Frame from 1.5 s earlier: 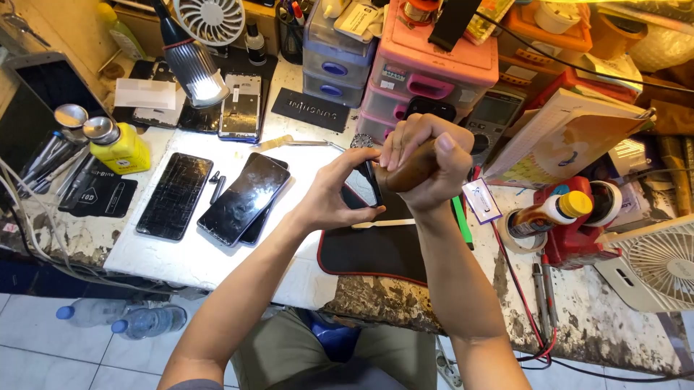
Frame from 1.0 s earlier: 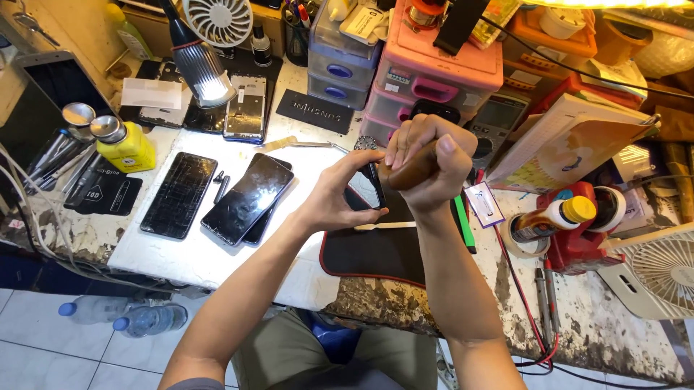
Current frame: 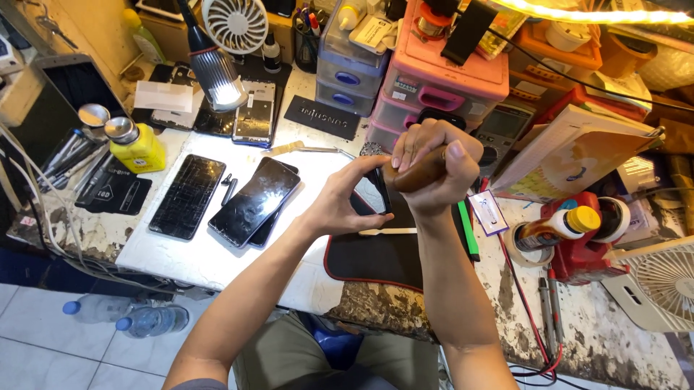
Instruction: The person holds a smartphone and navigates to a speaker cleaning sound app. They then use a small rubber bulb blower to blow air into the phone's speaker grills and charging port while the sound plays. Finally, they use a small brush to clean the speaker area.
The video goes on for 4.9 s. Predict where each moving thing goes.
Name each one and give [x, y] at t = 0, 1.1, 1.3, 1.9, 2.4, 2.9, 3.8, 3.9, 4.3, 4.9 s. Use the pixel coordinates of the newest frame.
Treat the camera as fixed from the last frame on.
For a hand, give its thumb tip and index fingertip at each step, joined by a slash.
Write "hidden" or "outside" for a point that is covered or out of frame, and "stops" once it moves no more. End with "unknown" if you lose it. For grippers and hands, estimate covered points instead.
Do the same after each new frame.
black smartphone with working screen: [383, 191] [370, 190] [366, 191] [411, 215] [393, 195] [393, 199] [385, 196] [380, 195] [342, 166] [322, 164]
brown rubber bulb blower: [422, 171] hidden hidden [461, 232] stops
left hand: [389, 218]/[389, 157] [385, 212]/[375, 153] [389, 214]/[373, 153] [382, 237]/[433, 200] [376, 186]/[359, 127] [355, 169]/[353, 134] [337, 160]/[343, 135] [325, 151]/[342, 127] [297, 134]/[327, 105] [282, 126]/[324, 97]
right hand: [455, 142]/[420, 166] [406, 200]/[403, 207] [407, 216]/[425, 224] [425, 169]/[380, 174] [449, 177]/[382, 171] [446, 180]/[382, 173] [433, 178]/[375, 176] [430, 180]/[381, 179] [403, 174]/[378, 183] [365, 206]/[353, 198]

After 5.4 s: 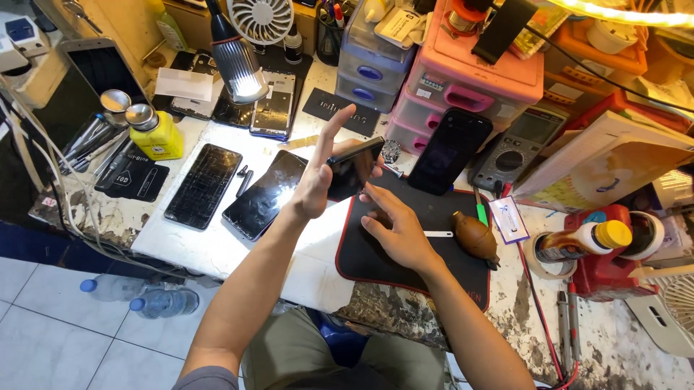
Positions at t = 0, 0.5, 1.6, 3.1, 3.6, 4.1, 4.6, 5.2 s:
black smartphone with working screen: [354, 169] [375, 200] [371, 219] [354, 170] [354, 168] [343, 148] [353, 158] [341, 149]
left hand: [322, 173]/[353, 108] [390, 233]/[394, 158] [317, 236]/[355, 159] [287, 172]/[336, 114] [292, 176]/[345, 115] [309, 128]/[349, 121] [321, 144]/[361, 135] [310, 120]/[361, 117]
right hand: [363, 219]/[363, 182] [400, 249]/[387, 196] [457, 172]/[416, 145] [452, 161]/[406, 147] [447, 163]/[403, 144] [381, 186]/[390, 152] [371, 186]/[388, 157] [406, 171]/[390, 172]

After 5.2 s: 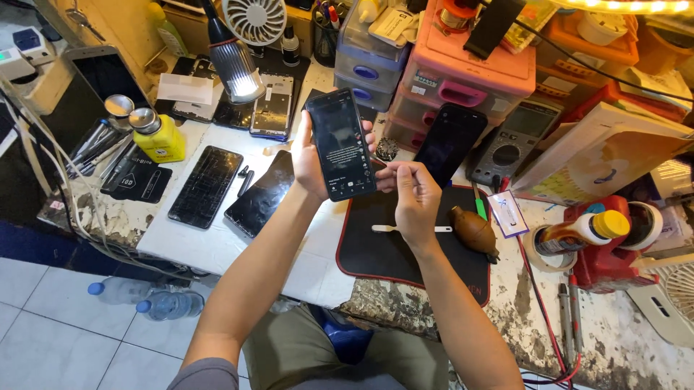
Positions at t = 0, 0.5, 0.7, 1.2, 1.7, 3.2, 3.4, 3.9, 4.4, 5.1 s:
black smartphone with working screen: [340, 145] [363, 164] [365, 165] [362, 164] [357, 160] [347, 157] [339, 154] [333, 151] [335, 145] [368, 132]
left hand: [310, 118]/[360, 114] [338, 128]/[358, 100] [337, 129]/[361, 102] [337, 128]/[363, 102] [327, 122]/[354, 100] [313, 120]/[365, 126] [306, 118]/[357, 122] [306, 126]/[337, 119] [300, 120]/[343, 108] [353, 150]/[361, 111]
right hand: [405, 164]/[389, 166] [391, 165]/[390, 130] [390, 164]/[391, 128] [391, 166]/[396, 129] [383, 181]/[377, 147] [359, 193]/[383, 140] [374, 180]/[392, 139] [351, 169]/[361, 140] [390, 158]/[367, 147] [387, 148]/[374, 128]

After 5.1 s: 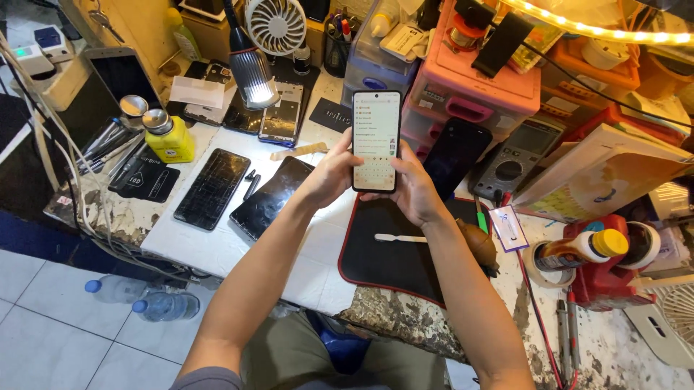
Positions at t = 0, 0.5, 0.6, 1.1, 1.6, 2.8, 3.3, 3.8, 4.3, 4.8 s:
black smartphone with working screen: [375, 141] [377, 143] [378, 143] [377, 144] [376, 144] [377, 144] [371, 150] [367, 153] [366, 151] [376, 145]
left hand: [359, 159]/[368, 121] [365, 178]/[371, 120] [365, 176]/[371, 119] [366, 175]/[370, 120] [367, 173]/[368, 120] [373, 171]/[372, 120] [362, 146]/[370, 128] [347, 130]/[366, 131] [356, 146]/[367, 131] [364, 185]/[369, 119]
right hand: [393, 158]/[381, 137] [387, 177]/[380, 141] [387, 177]/[381, 141] [387, 180]/[379, 144] [388, 172]/[378, 144] [379, 179]/[378, 149] [376, 183]/[374, 155] [372, 185]/[369, 157] [372, 186]/[369, 155] [381, 181]/[378, 148]

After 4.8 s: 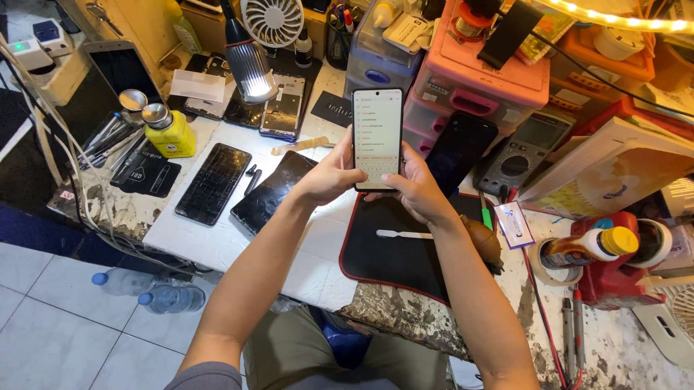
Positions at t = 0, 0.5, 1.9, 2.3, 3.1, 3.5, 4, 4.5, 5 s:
black smartphone with working screen: [377, 139] [376, 138] [373, 138] [374, 139] [376, 140] [367, 145] [357, 151] [358, 150] [349, 150]
left hand: [365, 180]/[371, 112] [364, 177]/[368, 113] [367, 171]/[367, 112] [368, 170]/[366, 112] [370, 179]/[369, 110] [358, 141]/[367, 121] [344, 123]/[355, 118] [317, 122]/[343, 106] [321, 124]/[350, 104]
right hand: [382, 176]/[379, 142] [387, 177]/[377, 144] [384, 171]/[374, 140] [377, 175]/[373, 141] [371, 171]/[372, 143] [369, 178]/[367, 147] [358, 185]/[354, 155] [366, 178]/[358, 157] [396, 182]/[382, 186]

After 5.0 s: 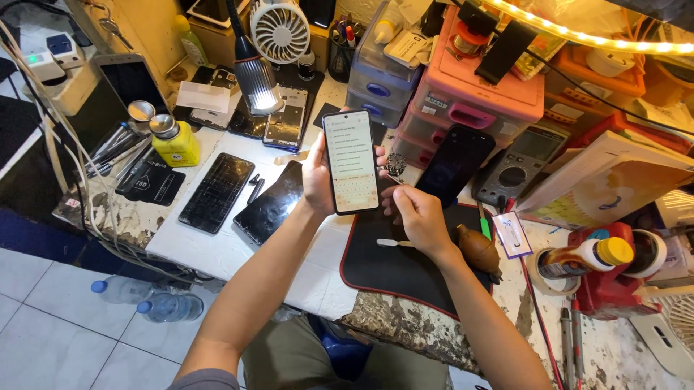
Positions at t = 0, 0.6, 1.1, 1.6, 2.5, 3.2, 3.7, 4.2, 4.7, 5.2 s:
black smartphone with working screen: [351, 161] [358, 163] [366, 171] [379, 187] [365, 177] [367, 181] [368, 182] [346, 166] [340, 166] [338, 165]
left hand: [324, 136]/[352, 118] [334, 134]/[374, 133] [343, 140]/[381, 143] [360, 152]/[391, 155] [342, 142]/[382, 146] [359, 160]/[364, 128] [353, 160]/[364, 128] [315, 140]/[356, 132] [312, 140]/[343, 135] [313, 145]/[339, 133]
right hand: [397, 193]/[383, 197] [405, 210]/[400, 210] [411, 202]/[412, 180] [410, 144]/[405, 142] [397, 158]/[391, 131] [395, 168]/[382, 155] [394, 167]/[381, 158] [380, 218]/[377, 200] [363, 194]/[379, 205] [368, 194]/[385, 203]

